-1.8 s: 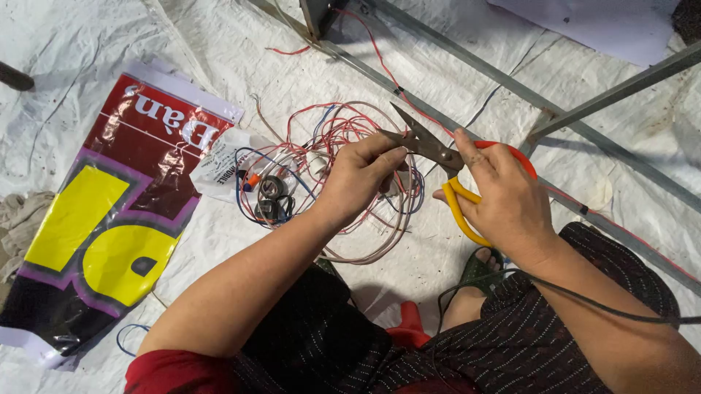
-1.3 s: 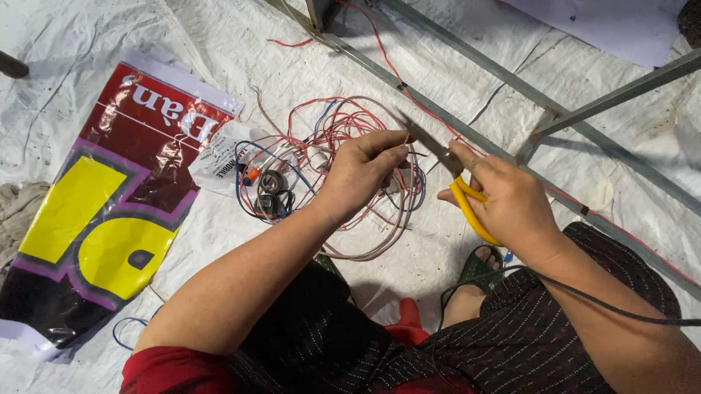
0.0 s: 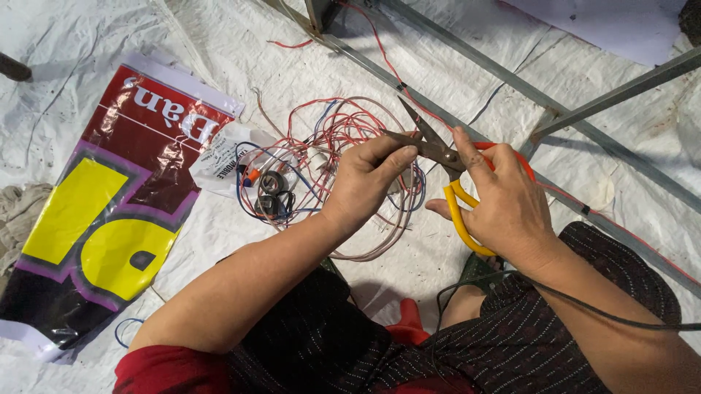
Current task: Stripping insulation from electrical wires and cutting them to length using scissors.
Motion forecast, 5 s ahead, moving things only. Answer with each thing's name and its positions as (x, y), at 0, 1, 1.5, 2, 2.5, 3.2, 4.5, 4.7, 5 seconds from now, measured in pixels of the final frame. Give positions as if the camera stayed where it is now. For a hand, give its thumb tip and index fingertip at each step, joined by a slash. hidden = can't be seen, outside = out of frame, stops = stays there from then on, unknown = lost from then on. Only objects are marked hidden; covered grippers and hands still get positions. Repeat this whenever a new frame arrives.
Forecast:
left hand: (411, 154)/(418, 151) (403, 153)/(411, 156) (397, 149)/(410, 131) (402, 160)/(413, 141) (408, 155)/(413, 147) (406, 155)/(409, 153) (396, 152)/(412, 146) stops
right hand: (429, 209)/(456, 127) (453, 191)/(452, 140) (432, 207)/(465, 123) (432, 203)/(462, 124) (431, 200)/(462, 124) (433, 199)/(461, 127) (433, 214)/(477, 115) (427, 217)/(463, 123) (426, 218)/(465, 121)

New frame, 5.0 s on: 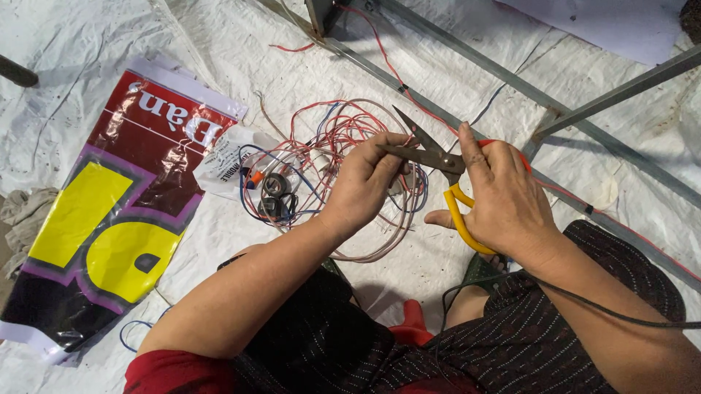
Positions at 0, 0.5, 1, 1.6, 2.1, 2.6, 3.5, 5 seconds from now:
scissors with red and yellow handles: (451, 163) (450, 164) (468, 149) (456, 161) (457, 161) (450, 165) stops
right hand: (428, 220)/(466, 123) (427, 218)/(464, 125) (439, 202)/(489, 107) (430, 214)/(470, 120) (429, 213)/(470, 122) (425, 215)/(465, 125) (430, 206)/(465, 130) (429, 220)/(465, 127)

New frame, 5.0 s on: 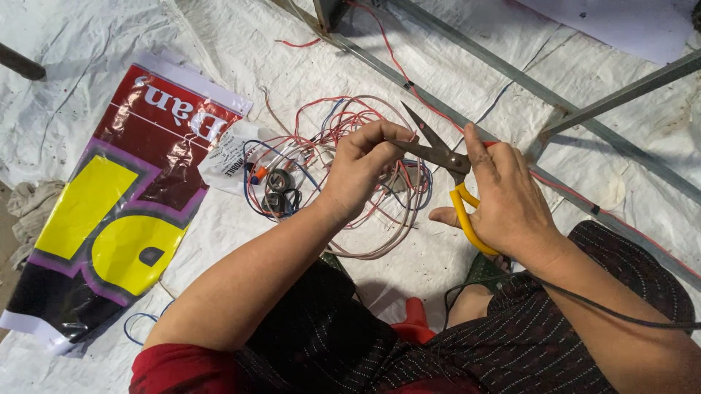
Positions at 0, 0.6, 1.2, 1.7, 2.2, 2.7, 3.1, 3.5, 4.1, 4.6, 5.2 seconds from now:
scissors with red and yellow handles: (457, 163) (462, 160) (526, 85) (457, 163) (456, 162) (490, 127) (460, 162) (458, 163) (458, 172) (459, 175) (457, 160)
short red and white wire: (413, 139) (419, 138) (417, 141) (416, 142) (415, 145) (480, 226) (416, 140) (416, 142) (414, 146) (419, 145) (419, 142)
left hand: (397, 150)/(411, 138) (405, 153)/(418, 140) (461, 223)/(473, 219) (402, 160)/(414, 147) (404, 161)/(413, 151) (468, 231)/(478, 230) (400, 159)/(414, 143) (403, 158)/(415, 149) (397, 158)/(409, 155) (408, 152)/(416, 150) (404, 155)/(418, 144)
right hand: (432, 217)/(471, 123) (433, 211)/(476, 119) (481, 138)/(552, 57) (437, 216)/(463, 124) (433, 209)/(463, 124) (465, 162)/(503, 94) (444, 210)/(464, 130) (444, 204)/(465, 129) (447, 213)/(455, 150) (471, 166)/(460, 198) (436, 219)/(454, 130)

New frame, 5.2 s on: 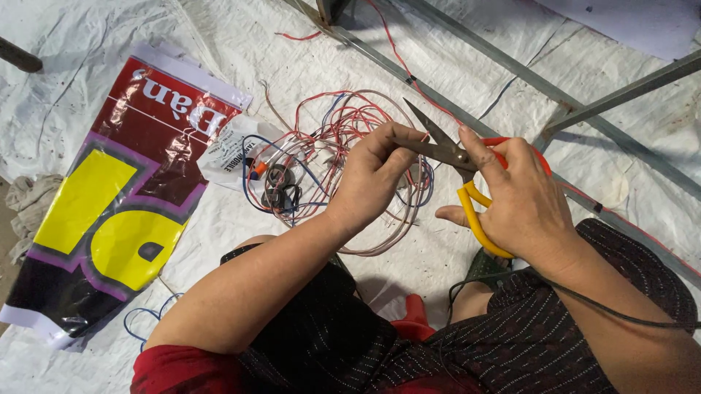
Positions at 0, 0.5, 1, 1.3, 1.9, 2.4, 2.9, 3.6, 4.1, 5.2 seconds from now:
scissors with red and yellow handles: (463, 159) (465, 156) (457, 155) (458, 155) (460, 149) (456, 156) (457, 156) (457, 156) (459, 153) (484, 136)
short red and white wire: (425, 140) (421, 136) (418, 133) (420, 132) (412, 136) (414, 128) (417, 128) (419, 128) (421, 129) (423, 139)
left hand: (410, 153)/(424, 142) (403, 154)/(420, 151) (403, 149)/(414, 136) (405, 148)/(419, 137) (403, 145)/(414, 134) (406, 138)/(414, 130) (413, 132)/(414, 135) (417, 128)/(413, 141) (412, 129)/(410, 140) (407, 146)/(420, 140)
right hand: (441, 218)/(461, 128) (441, 209)/(463, 125) (465, 192)/(461, 126) (469, 189)/(460, 127) (459, 184)/(461, 122) (454, 197)/(458, 130) (457, 194)/(461, 128) (463, 187)/(460, 128) (466, 183)/(462, 127) (465, 176)/(484, 125)

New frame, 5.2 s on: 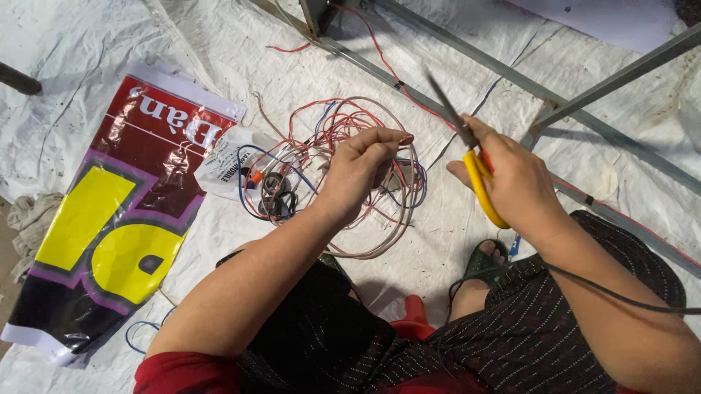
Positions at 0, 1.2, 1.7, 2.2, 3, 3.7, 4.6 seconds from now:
scissors with red and yellow handles: (467, 135) (446, 154) (445, 155) (445, 153) (444, 155) (452, 151) (448, 155)
left hand: (391, 148)/(404, 141) (402, 151)/(409, 135) (400, 153)/(406, 138) (401, 153)/(411, 141) (407, 157)/(410, 145) (406, 153)/(408, 145) (390, 157)/(409, 143)
right hand: (451, 174)/(467, 123) (429, 208)/(445, 124) (427, 207)/(438, 128) (424, 213)/(443, 123) (423, 215)/(437, 126) (430, 202)/(446, 116) (432, 201)/(443, 127)

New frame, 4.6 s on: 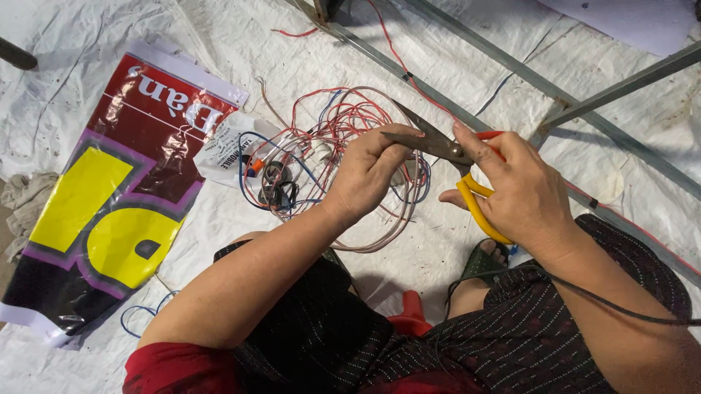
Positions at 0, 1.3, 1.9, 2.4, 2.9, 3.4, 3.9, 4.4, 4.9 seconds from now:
scissors with red and yellow handles: (460, 153) (460, 162) (452, 165) (460, 161) (465, 155) (461, 158) (461, 161) (480, 141) (524, 122)
short red and white wire: (422, 136) (421, 129) (421, 133) (416, 125) (426, 127) (430, 135) (437, 139) (426, 126) (450, 162)
left hand: (401, 153)/(421, 139) (417, 144)/(409, 128) (420, 138)/(409, 134) (400, 121)/(403, 120) (419, 143)/(410, 139) (424, 153)/(415, 148) (432, 155)/(422, 151) (420, 143)/(422, 135) (435, 170)/(439, 169)
right hand: (441, 200)/(457, 124) (465, 174)/(462, 191) (456, 193)/(448, 159) (456, 184)/(448, 157) (463, 177)/(455, 164) (449, 192)/(450, 186) (469, 197)/(459, 201) (454, 190)/(472, 127) (483, 162)/(505, 103)

